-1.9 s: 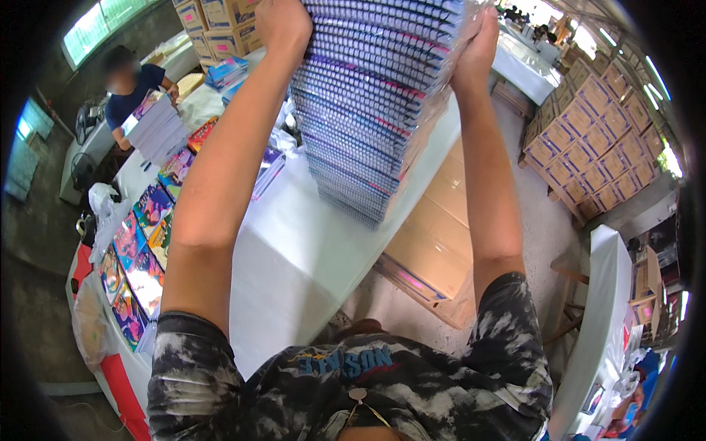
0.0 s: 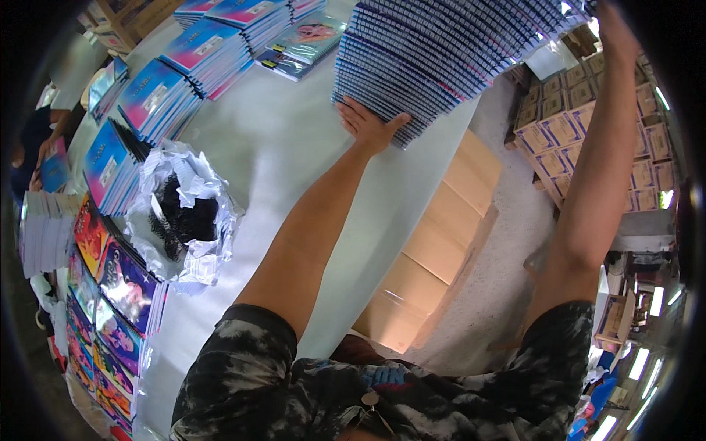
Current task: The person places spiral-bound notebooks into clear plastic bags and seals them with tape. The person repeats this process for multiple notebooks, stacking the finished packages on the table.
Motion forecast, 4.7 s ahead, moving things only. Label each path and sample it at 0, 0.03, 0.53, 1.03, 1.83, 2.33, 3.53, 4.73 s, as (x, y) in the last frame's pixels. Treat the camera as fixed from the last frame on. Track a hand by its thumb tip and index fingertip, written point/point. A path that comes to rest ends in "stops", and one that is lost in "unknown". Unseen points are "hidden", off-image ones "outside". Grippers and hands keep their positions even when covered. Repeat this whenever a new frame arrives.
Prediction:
tall stack of wrapped notebooks: (430, 55) (432, 55) (446, 7) (402, 60) stops
dark purple notebook with blue back: hidden hidden (128, 285) (128, 285) (128, 285) (144, 252) (168, 387) (168, 387)
cream and yellow Glam Girl notebook: hidden hidden hidden (117, 384) (117, 384) (115, 370) (181, 424) hidden
orange Glam Girl notebook: hidden hidden hidden (115, 397) (115, 397) (115, 397) (115, 397) (178, 423)
violet Glam Girl notebook: hidden hidden (119, 336) (119, 336) (119, 336) (119, 336) (119, 336) (104, 370)
left hand: (408, 118)/(342, 100) (406, 120)/(343, 100) (362, 299)/(362, 268) outside/(168, 440) (182, 430)/(165, 427) (139, 369)/(115, 359) (166, 429)/(153, 425) (209, 438)/(193, 430)

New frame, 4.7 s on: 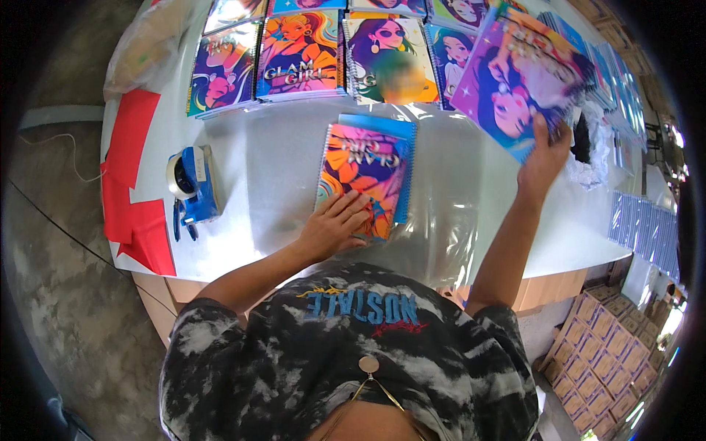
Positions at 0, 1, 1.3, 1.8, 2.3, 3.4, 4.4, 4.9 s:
violet Glam Girl notebook: (521, 79) (374, 183) (373, 186) (373, 186) (373, 186) hidden hidden hidden
pink and blue Glam Girl notebook: outside outside outside outside outside (254, 230) hidden hidden
navy Glam Girl notebook: outside outside outside (446, 3) outside (380, 192) hidden hidden
red-orange notebook with blue back: (517, 23) (517, 23) (517, 23) (517, 23) (517, 23) (517, 23) (522, 22) (401, 145)
left hand: (364, 233)/(364, 205) (278, 136)/(296, 120) outside outside outside (255, 206)/(268, 197) (377, 223)/(378, 189) (336, 200)/(309, 175)
right hand: (538, 113)/(548, 111) (408, 194)/(425, 177) outside (450, 7)/(466, 3) outside (409, 201)/(417, 194) (536, 51)/(548, 58) (430, 198)/(432, 162)

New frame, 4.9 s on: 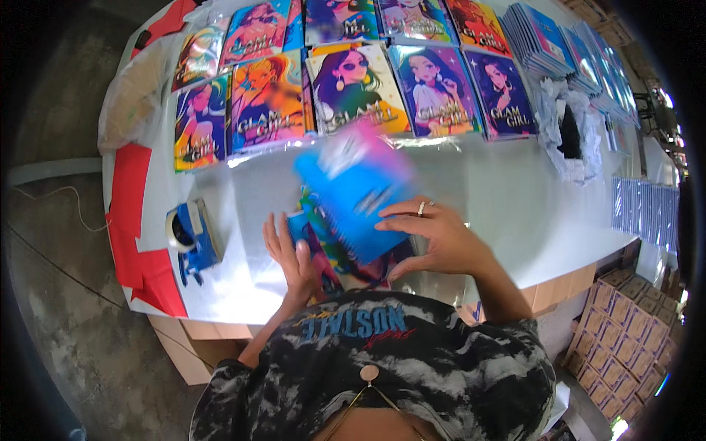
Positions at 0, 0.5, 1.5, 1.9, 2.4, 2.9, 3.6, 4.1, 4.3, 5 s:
bundle of spiral notebooks: hidden (347, 302) (352, 356) (359, 318) (353, 266) stops
clear plastic wrapping sheet: (353, 220) (353, 220) (353, 220) (353, 220) (353, 220) (362, 227) (363, 228) (365, 233) (363, 230) (349, 248)
red-orange notebook with blue back: (359, 193) (339, 265) hidden hidden hidden hidden hidden hidden hidden hidden
left hand: (318, 241)/(291, 220) (314, 230)/(298, 213) (336, 312)/(305, 258) (346, 289)/(334, 258) (341, 237)/(333, 243) (272, 228)/(253, 219) (260, 217)/(253, 216) (263, 225)/(259, 216) (257, 225)/(255, 222) (298, 258)/(297, 258)
right hand: (398, 236)/(398, 199) (362, 249)/(379, 207) (374, 312)/(398, 252) (374, 289)/(387, 251) (382, 230)/(393, 237) (456, 228)/(461, 217) (461, 215)/(464, 211) (474, 222)/(463, 220) (473, 218)/(464, 214) (403, 233)/(409, 237)

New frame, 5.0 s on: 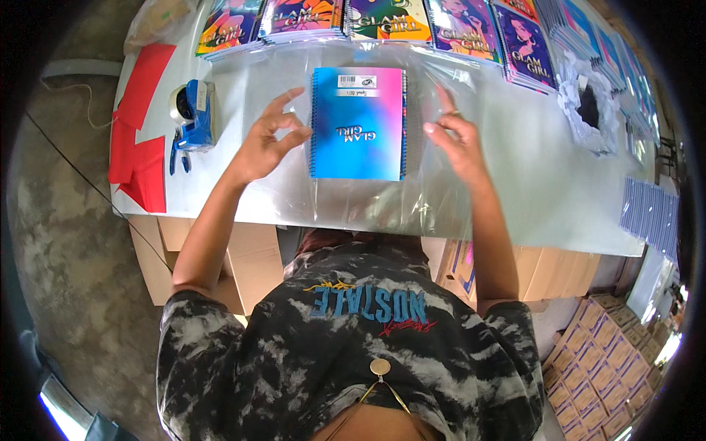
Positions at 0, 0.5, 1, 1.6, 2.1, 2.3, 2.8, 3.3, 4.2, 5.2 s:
bundle of spiral notebooks: (357, 123) (343, 124) (350, 125) (355, 122) (349, 125) (351, 125) (351, 125) (353, 124) (338, 102) (357, 96)
clear plastic wrapping sheet: (362, 143) (340, 136) (350, 136) (351, 138) (342, 140) (345, 141) (346, 140) (352, 137) (337, 103) (350, 111)
left hand: (306, 134)/(304, 137) (349, 147)/(352, 105) (310, 33)/(301, 18) (363, 155)/(354, 118) (210, 138)/(189, 136) (212, 135)/(201, 142) (186, 163)/(191, 161) (323, 113)/(295, 103) (343, 128)/(328, 100) (353, 88)/(362, 64)
right hand: (426, 127)/(430, 139) (340, 133)/(345, 132) (338, 133)/(347, 135) (346, 130)/(356, 135) (357, 139)/(357, 140) (360, 137)/(351, 123) (354, 137)/(350, 78) (359, 125)/(378, 61) (391, 82)/(418, 56) (354, 114)/(350, 92)

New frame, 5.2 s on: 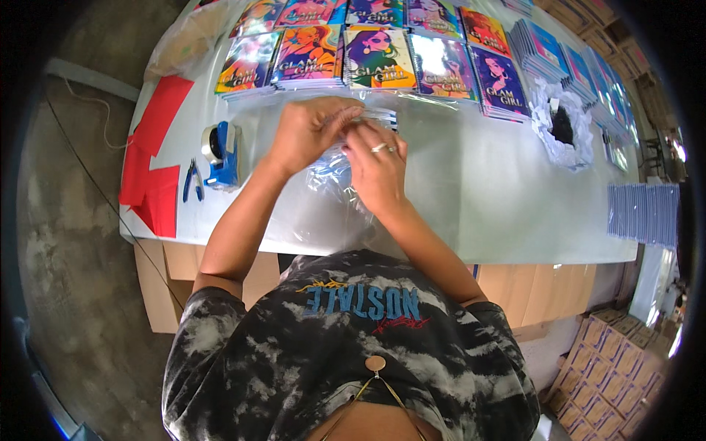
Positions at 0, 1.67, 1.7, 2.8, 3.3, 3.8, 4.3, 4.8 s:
bundle of spiral notebooks: (353, 132) (337, 141) (338, 145) (338, 142) (341, 136) stops
clear plastic wrapping sheet: (347, 143) (338, 149) (338, 153) (344, 143) (343, 136) (339, 132) (344, 129) (343, 137)
left hand: (349, 127)/(356, 108) (334, 172)/(328, 194) (341, 176)/(335, 198) (238, 139)/(238, 93) (319, 141)/(289, 110) (371, 164)/(348, 121) (346, 106)/(338, 82) (269, 168)/(263, 154)
right hand: (351, 149)/(347, 130) (360, 165)/(341, 124) (352, 162)/(336, 120) (458, 113)/(470, 74) (364, 120)/(398, 97) (359, 143)/(380, 110) (349, 151)/(340, 131) (353, 150)/(356, 156)

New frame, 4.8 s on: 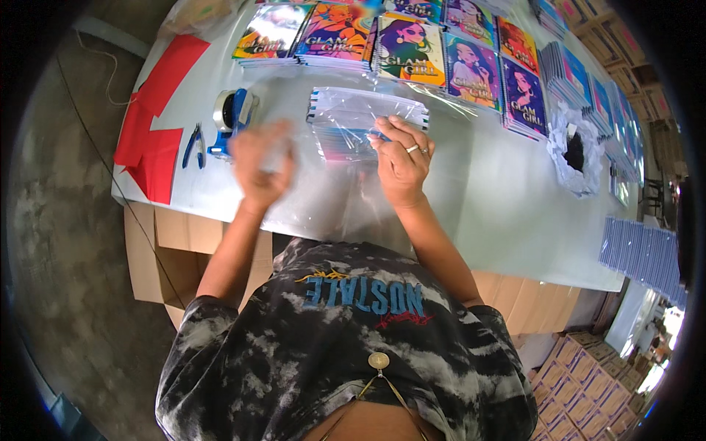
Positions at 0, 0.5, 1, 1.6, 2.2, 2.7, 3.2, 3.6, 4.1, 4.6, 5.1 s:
bundle of spiral notebooks: (367, 121) (367, 126) (367, 121) (362, 137) (545, 224) (560, 227) stops
clear plastic wrapping sheet: (367, 123) (367, 126) (367, 123) (362, 137) (545, 224) (560, 227) stops
violet Glam Girl notebook: (473, 72) (473, 72) (473, 72) (473, 72) (473, 72) (470, 71) (392, 39) (353, 158) (355, 166) (355, 166) hidden
dark purple notebook with blue back: (524, 97) (524, 97) (524, 97) (524, 97) (524, 97) (524, 97) (525, 94) (390, 145) stops
cream and yellow Glam Girl notebook: (410, 50) (410, 50) (410, 50) (410, 50) (410, 50) (410, 50) (410, 50) (410, 50) (412, 47) (360, 168) (377, 180)
orange Glam Girl notebook: (338, 33) (338, 33) (338, 33) (338, 33) (338, 33) (338, 33) (338, 33) (338, 33) (343, 36) (266, 14) (328, 127)
purple and rainbow Glam Girl notebook: (271, 32) (271, 32) (271, 32) (271, 32) (271, 32) (271, 32) (271, 32) (271, 32) (271, 32) (274, 37) (330, 163)
left hand: (283, 144)/(280, 129) (207, 155)/(216, 157) (327, 132)/(330, 159) (327, 164)/(327, 172) (383, 159)/(381, 126) (460, 116)/(472, 88) (357, 44)/(358, 41) (347, 202)/(359, 185) (337, 38)/(301, 32) (254, 29)/(241, 35) (279, 138)/(281, 132)
right hand: (375, 138)/(378, 146) (375, 138)/(382, 151) (373, 139)/(379, 149) (364, 153)/(354, 117) (548, 258)/(564, 244) (565, 196)/(569, 181) (528, 104)/(528, 102) (418, 160)/(422, 141) (381, 54)/(405, 40) (392, 156)/(377, 139) (393, 157)/(403, 134)

